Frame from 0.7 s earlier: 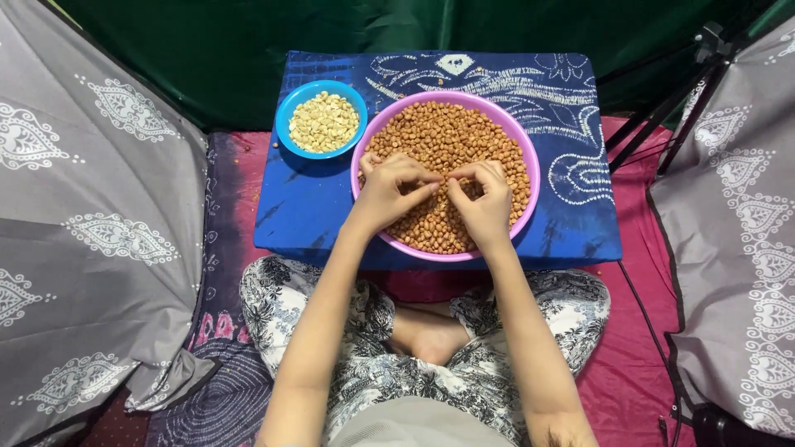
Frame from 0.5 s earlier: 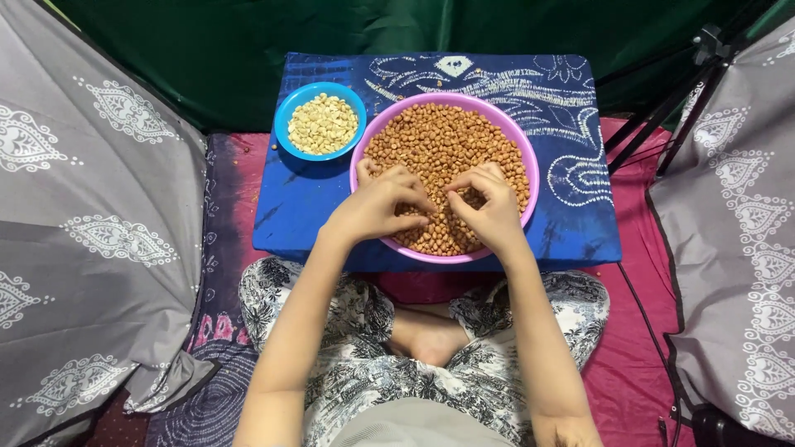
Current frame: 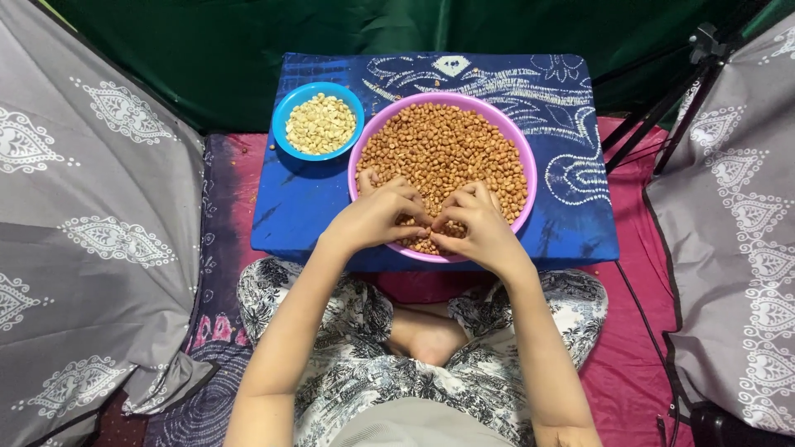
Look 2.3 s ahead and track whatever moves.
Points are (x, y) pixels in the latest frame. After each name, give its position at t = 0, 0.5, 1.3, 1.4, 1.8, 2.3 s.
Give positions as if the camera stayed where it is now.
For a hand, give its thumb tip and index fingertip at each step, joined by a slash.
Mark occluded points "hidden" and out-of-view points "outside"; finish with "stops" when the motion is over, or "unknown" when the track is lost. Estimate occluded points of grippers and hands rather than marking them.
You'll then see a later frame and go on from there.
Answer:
reddish-brown peanut: (429, 231) (436, 214) (443, 178) (443, 180) (446, 180) (440, 179)
left hand: (421, 236)/(421, 229) (428, 218)/(425, 210) (442, 184)/(440, 177) (440, 184)/(439, 177) (442, 186)/(443, 174) (436, 185)/(433, 177)
right hand: (433, 237)/(441, 230) (435, 221)/(438, 215) (446, 183)/(446, 177) (447, 186)/(446, 179) (449, 187)/(448, 181) (443, 182)/(443, 173)

